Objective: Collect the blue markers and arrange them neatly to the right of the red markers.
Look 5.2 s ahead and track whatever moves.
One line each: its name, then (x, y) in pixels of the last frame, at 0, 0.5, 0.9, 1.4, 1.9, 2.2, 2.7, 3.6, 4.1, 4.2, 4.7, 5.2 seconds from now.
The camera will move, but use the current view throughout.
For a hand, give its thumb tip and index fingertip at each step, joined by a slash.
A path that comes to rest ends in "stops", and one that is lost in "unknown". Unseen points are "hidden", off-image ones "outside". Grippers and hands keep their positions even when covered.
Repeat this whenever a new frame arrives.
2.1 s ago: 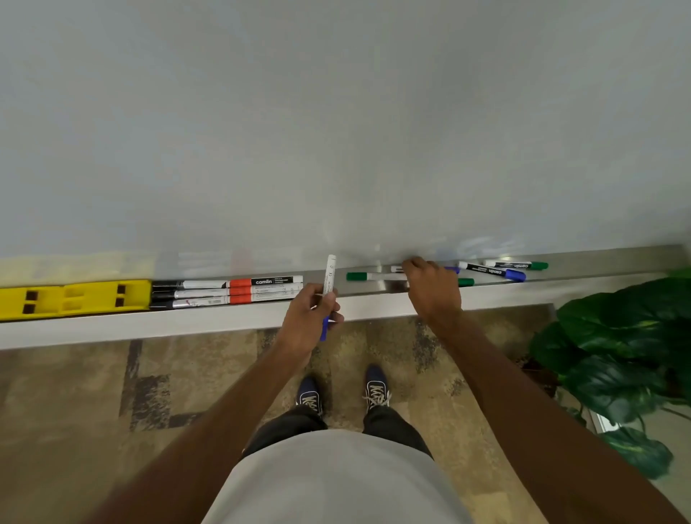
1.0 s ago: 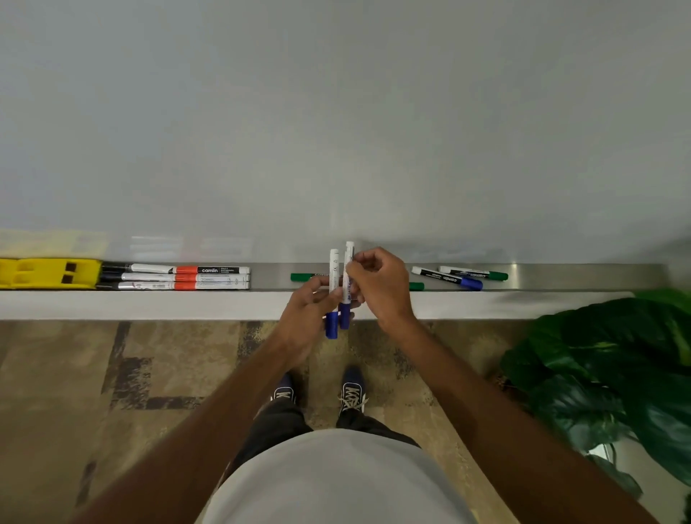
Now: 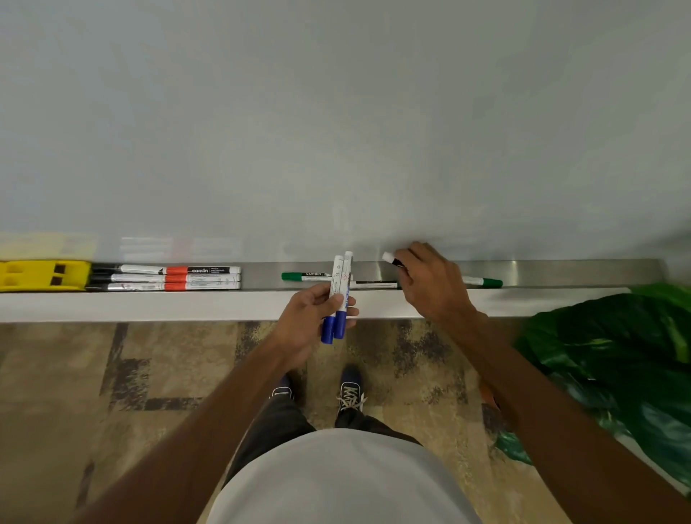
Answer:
blue-capped marker: (333, 298) (318, 303) (280, 308) (266, 309) (288, 302) (291, 300) (297, 312) (267, 276) (274, 265) stops
blue-capped marker: (343, 295) (328, 299) (290, 303) (275, 303) (297, 297) (300, 296) (302, 316) (268, 286) (272, 274) stops
blue-capped marker: (415, 271) (336, 303) (301, 308) (287, 305) (309, 299) (311, 300) (308, 322) (268, 294) (271, 281) (275, 282) stops
green-capped marker: (316, 278) (316, 278) (315, 277) (324, 268) (393, 274) stops
left hand: (339, 297)/(340, 282) (326, 300)/(335, 291) (295, 306)/(298, 296) (281, 303)/(280, 293) (302, 299)/(300, 286) (306, 299)/(308, 286) (303, 326)/(310, 308) (243, 270)/(249, 276) (213, 271)/(210, 259) (236, 286)/(227, 260) (286, 320)/(274, 267) (272, 322)/(266, 269)
right hand: (404, 268)/(400, 258) (335, 282)/(342, 270) (326, 271)/(327, 269) (340, 273)/(335, 270) (416, 278)/(407, 278) (403, 273)/(399, 272) (317, 302)/(310, 285) (281, 284)/(280, 274) (297, 274)/(296, 262) (298, 274)/(296, 262) (294, 273)/(300, 265) (288, 263)/(297, 274)

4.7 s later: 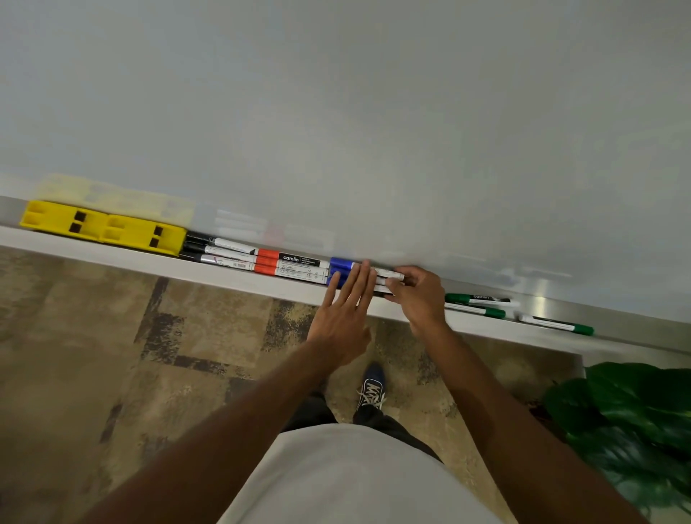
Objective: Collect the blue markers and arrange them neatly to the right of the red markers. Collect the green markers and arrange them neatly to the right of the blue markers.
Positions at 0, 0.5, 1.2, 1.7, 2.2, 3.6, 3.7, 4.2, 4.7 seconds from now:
green-capped marker: (478, 299) (478, 299) (481, 302) (480, 303) (511, 307) (469, 315) (468, 312) (443, 302) (443, 305)
green-capped marker: (471, 309) (471, 309) (471, 309) (473, 310) (470, 307) (476, 306) (473, 303) (441, 305) (436, 306)
green-capped marker: (557, 324) (557, 324) (557, 324) (557, 324) (557, 324) (551, 324) (548, 320) (480, 300) (458, 303)
left hand: (369, 325)/(370, 271) (354, 324)/(362, 272) (403, 326)/(410, 287) (436, 324)/(450, 293) (458, 310)/(457, 297) (472, 332)/(470, 323) (470, 330)/(470, 323) (469, 324)/(468, 313) (467, 327)/(468, 320)
right hand: (387, 281)/(391, 273) (387, 271)/(392, 282) (504, 316)/(489, 299) (504, 316)/(492, 292) (524, 321)/(520, 304) (543, 331)/(529, 316) (540, 324)/(529, 311) (510, 328)/(517, 318) (479, 332)/(482, 325)

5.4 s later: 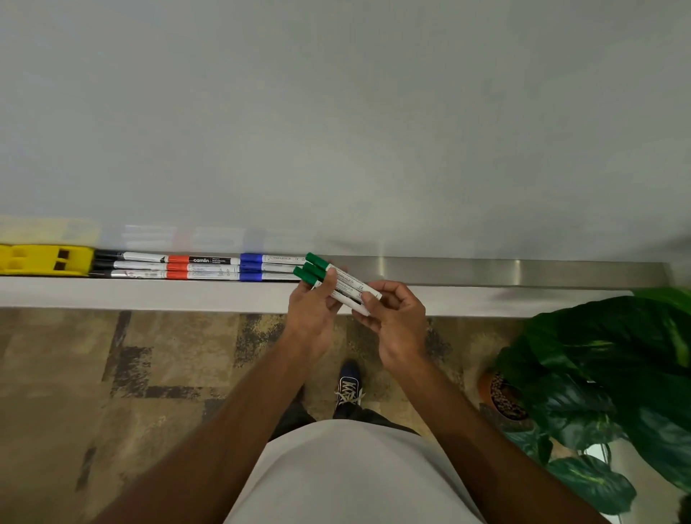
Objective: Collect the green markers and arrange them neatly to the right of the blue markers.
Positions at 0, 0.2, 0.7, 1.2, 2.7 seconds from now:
green-capped marker: (337, 283) (334, 282) (338, 282) (360, 269) (349, 272)
green-capped marker: (330, 292) (330, 292) (337, 292) (357, 277) (349, 280)
green-capped marker: (344, 276) (340, 274) (343, 275) (364, 264) (350, 263)
left hand: (335, 276)/(337, 270) (338, 277)/(338, 270) (328, 267)/(311, 246) (306, 261)/(291, 251) (355, 308)/(340, 257)
right hand: (363, 298)/(369, 289) (359, 295)/(364, 286) (370, 296)/(371, 284) (387, 278)/(387, 267) (368, 258)/(381, 255)

